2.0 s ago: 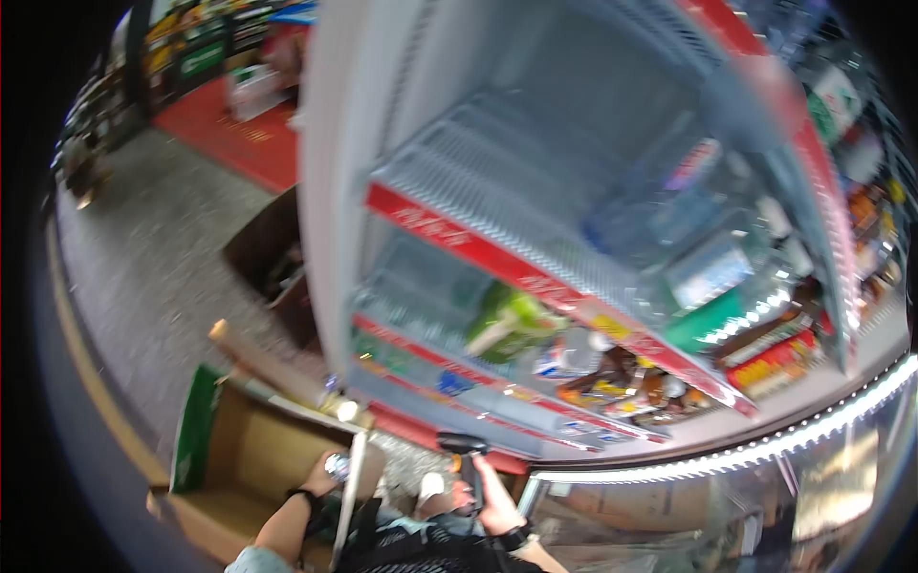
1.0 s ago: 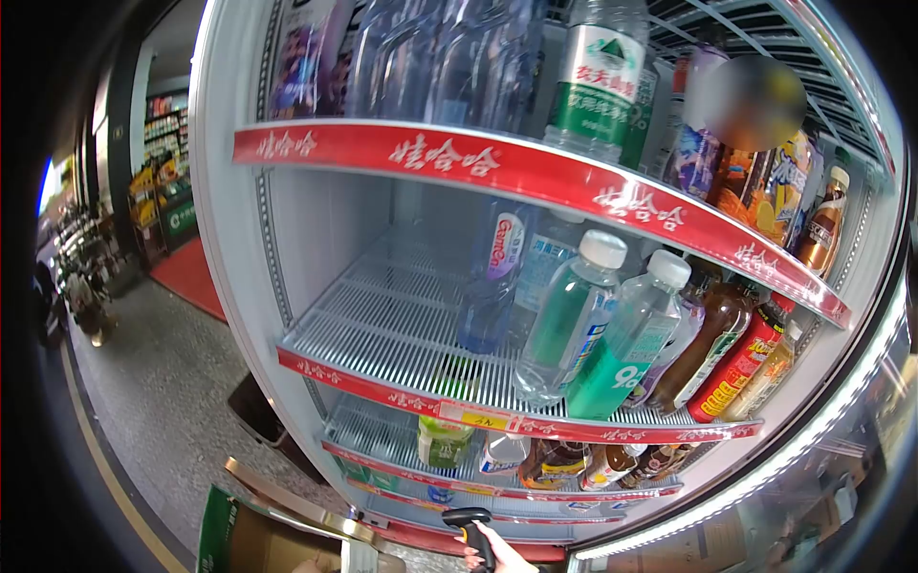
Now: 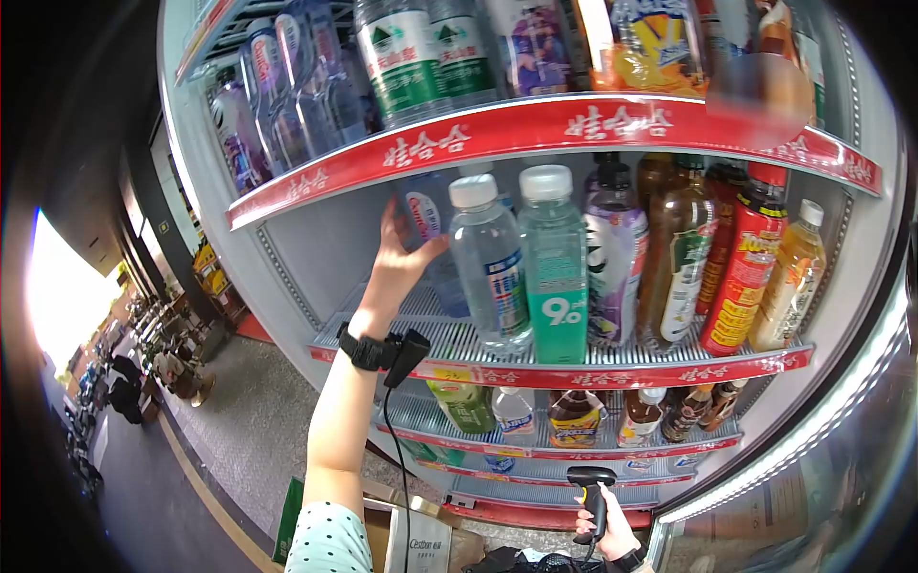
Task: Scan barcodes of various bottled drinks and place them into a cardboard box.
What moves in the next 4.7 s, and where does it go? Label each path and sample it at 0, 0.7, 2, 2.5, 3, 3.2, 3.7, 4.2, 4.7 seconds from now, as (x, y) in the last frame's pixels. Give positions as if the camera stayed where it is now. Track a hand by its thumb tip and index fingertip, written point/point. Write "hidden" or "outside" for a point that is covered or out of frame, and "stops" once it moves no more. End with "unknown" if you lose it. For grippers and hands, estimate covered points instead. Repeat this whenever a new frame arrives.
black barcode scanner: (592, 488) (577, 489) (467, 506) (456, 509) (429, 494) (422, 499) (432, 510) (436, 516) (456, 511)
blue-tinted Ganten water bottle: (433, 246) (376, 299) (302, 482) (304, 486) (307, 496) (333, 506) (388, 527) (419, 527) hidden
left hand: (444, 236)/(395, 199) (382, 314)/(351, 278) (252, 491)/(263, 435) (289, 514)/(287, 454) (324, 512)/(315, 473) (348, 513)/(335, 495) (402, 530)/(387, 516) (422, 538)/(420, 522) (399, 539)/(408, 534)
right hand: (606, 484)/(580, 500) (586, 484)/(562, 501) (490, 499)/(448, 525) (480, 498)/(463, 545) (452, 490)/(417, 511) (441, 494)/(410, 515) (451, 508)/(419, 526) (450, 515)/(425, 534) (471, 507)/(448, 525)

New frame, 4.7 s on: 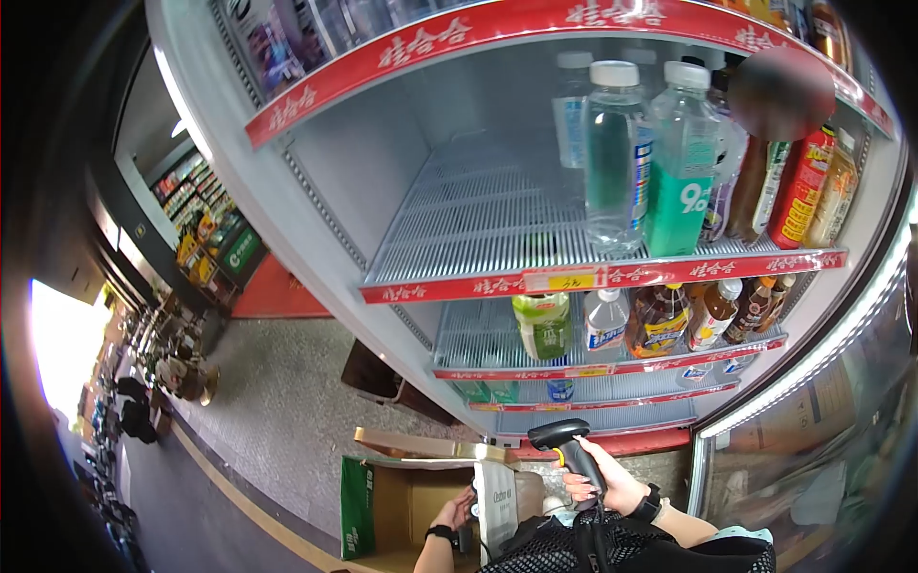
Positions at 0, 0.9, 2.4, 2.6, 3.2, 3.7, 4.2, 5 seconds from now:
black barcode scanner: (568, 446) (628, 416) (668, 411) (650, 416) (522, 476) (492, 486) (528, 470) (541, 457)
clear bottle with blue rainbow label: (617, 160) (617, 160) (531, 446) (491, 418) (409, 433) (387, 449) (335, 467) (445, 521)
left hand: (470, 496)/(476, 488) (463, 356)/(474, 328) (566, 460)/(511, 354) (537, 424)/(477, 366) (395, 429)/(400, 400) (379, 441)/(386, 412) (359, 463)/(344, 439) (459, 535)/(452, 505)
right hand: (584, 437)/(562, 463) (640, 406)/(624, 431) (682, 402)/(655, 426) (670, 407)/(637, 432) (530, 507)/(515, 490) (498, 514)/(499, 503) (538, 484)/(531, 483) (552, 461)/(541, 473)

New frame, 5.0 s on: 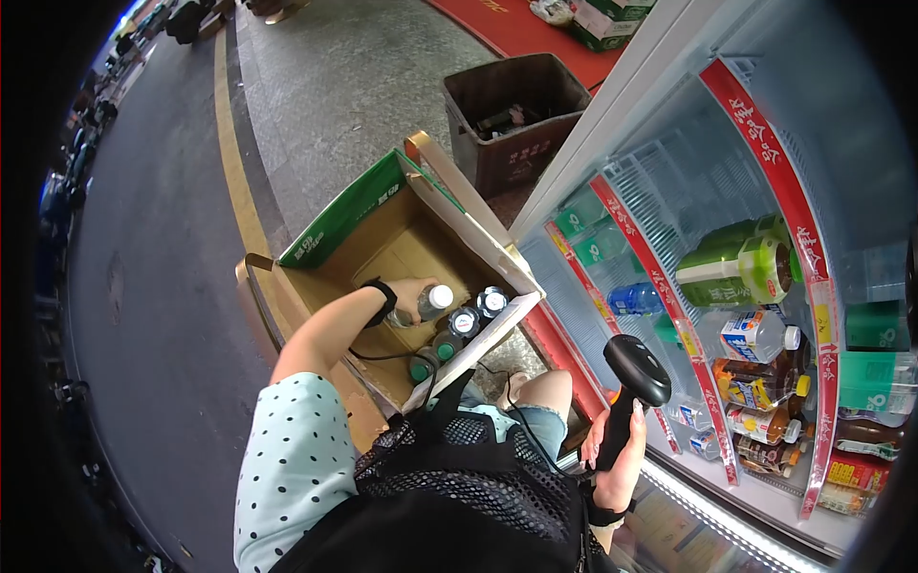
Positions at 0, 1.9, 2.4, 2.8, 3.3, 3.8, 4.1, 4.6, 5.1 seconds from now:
black barcode scanner: (633, 384) (633, 371) (699, 408) (729, 452) (734, 458) (717, 445) (699, 441) (674, 427) (573, 376)
clear bottle with blue rainbow label: (423, 304) (406, 348) stops
clear bottle with blue rainbow label: (894, 267) (894, 267) (894, 267) (897, 272) (897, 257) (874, 359) (686, 399) (556, 299) (504, 259)
left hand: (417, 326)/(438, 288) (444, 270)/(437, 263) (868, 249)/(880, 191) unknown
right hand: (644, 404)/(609, 393) (634, 385)/(613, 394) (699, 423)/(686, 417) (725, 463)/(715, 469) (729, 466)/(714, 483) (700, 467)/(701, 454) (675, 472)/(671, 462) (630, 476)/(638, 439) (557, 415)/(560, 400)

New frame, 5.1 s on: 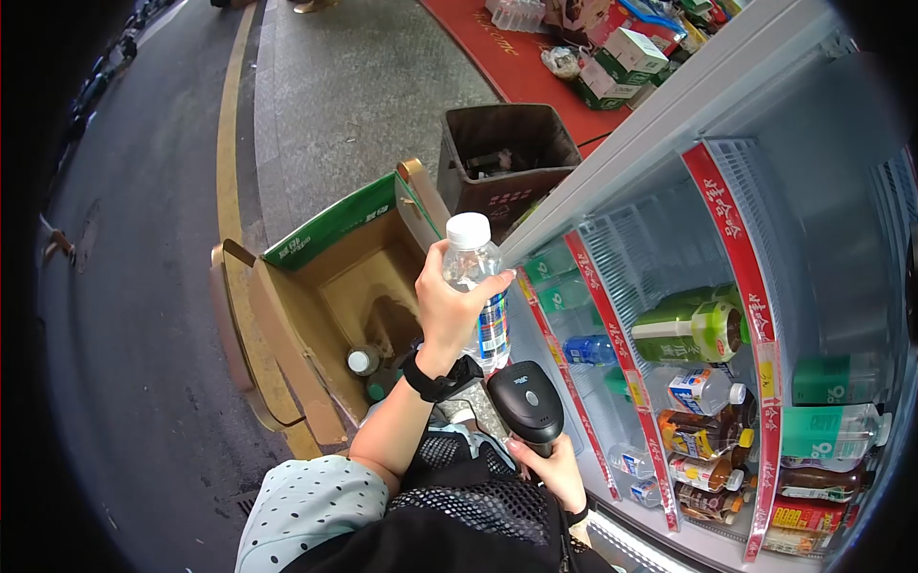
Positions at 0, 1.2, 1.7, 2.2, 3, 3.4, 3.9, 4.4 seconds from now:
black barcode scanner: (526, 408) (569, 385) (611, 409) (634, 443) (661, 485) (665, 499) (667, 481) (671, 488)
clear bottle with blue rainbow label: (478, 294) (400, 313) hidden hidden hidden hidden hidden hidden
green 9.0 pH soda water bottle: (832, 430) (832, 430) (832, 430) (832, 430) (832, 430) (840, 424) (819, 451) (755, 415)
left hand: (505, 272)/(469, 244) (396, 342)/(397, 310) (406, 345)/(405, 337) unknown
right hand: (508, 442)/(511, 429) (525, 413)/(532, 406) (596, 439)/(599, 426) unknown

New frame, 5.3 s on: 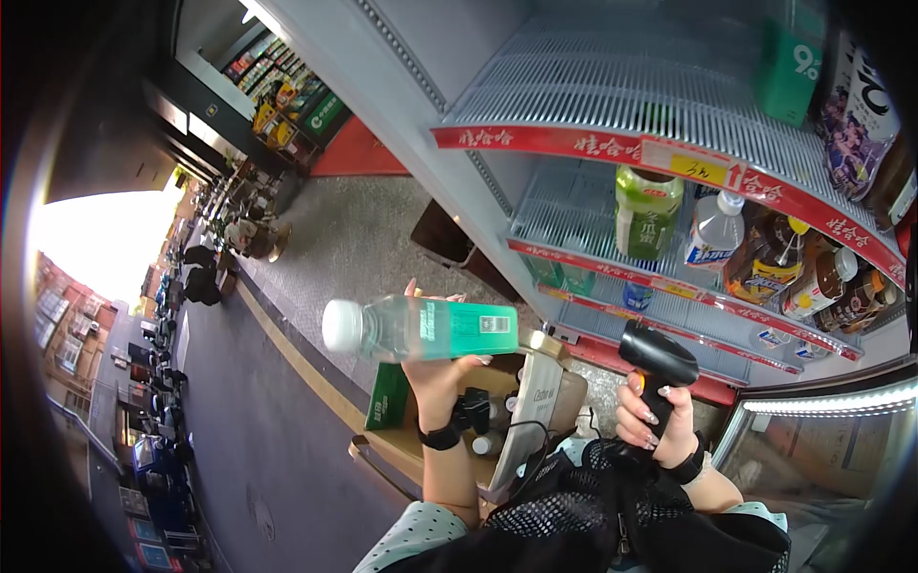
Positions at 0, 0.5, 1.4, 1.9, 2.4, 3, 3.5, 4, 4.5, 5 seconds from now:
black barcode scanner: (658, 367) (614, 356) (629, 369) (628, 376) (652, 371) (738, 350) (805, 381) (804, 378) (751, 351) (638, 383)
green 9.0 pH soda water bottle: (426, 328) (457, 358) (502, 382) (499, 392) (500, 385) hidden hidden hidden hidden hidden
green 9.0 pH soda water bottle: (793, 57) (793, 57) (793, 57) (793, 57) (793, 57) (793, 57) (795, 38) (730, 24) (460, 290) (427, 364)
left hand: (480, 351)/(414, 291) (479, 360)/(465, 347) (505, 396)/(496, 388) (506, 400)/(497, 374) (491, 400)/(477, 382) (750, 155)/(729, 101) (843, 60)/(781, 1) (793, 62)/outside (540, 546)/(347, 200) (396, 413)/(426, 322)
right hand: (671, 378)/(644, 382) (623, 358)/(601, 367) (639, 366)/(620, 371) (635, 372)/(618, 380) (653, 367)/(640, 377) (737, 351)/(722, 358) (803, 387)/(792, 385) (803, 382)/(792, 383) (751, 360)/(732, 358) (657, 397)/(607, 393)

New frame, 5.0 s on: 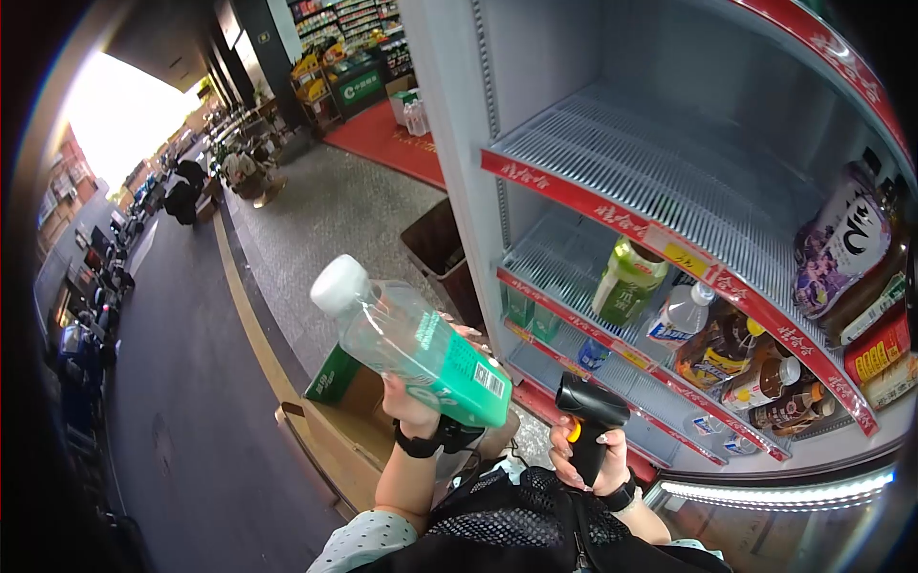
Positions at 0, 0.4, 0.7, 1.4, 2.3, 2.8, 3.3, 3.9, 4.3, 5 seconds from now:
black barcode scanner: (591, 415) (515, 419) (495, 419) (520, 416) (523, 399) (555, 397) (656, 412) (731, 443) (743, 454) (714, 439)
green 9.0 pH soda water bottle: (416, 347) (393, 354) (388, 354) (404, 364) (459, 384) (460, 372) (461, 379) hidden hidden hidden
purple sparkling drink bottle with black cap: (843, 244) (843, 244) (843, 244) (843, 244) (843, 244) (843, 244) (843, 244) (843, 244) (846, 240) (725, 287)
left hand: (392, 376)/(435, 308) (358, 375)/(381, 330) (357, 369)/(370, 323) (393, 351)/(389, 349) (462, 393)/(458, 377) (466, 377)/(457, 370) (451, 353)/(442, 344) (840, 297)/(833, 226) (860, 288)/(833, 222) (745, 306)/(732, 238)
right hand: (604, 431)/(562, 417) (523, 427)/(480, 416) (506, 424)/(467, 419) (532, 417)/(499, 415) (537, 395)/(508, 399) (555, 394)/(528, 394) (667, 409)/(643, 401) (736, 446)/(718, 435) (748, 456)/(731, 446) (720, 441)/(701, 430)

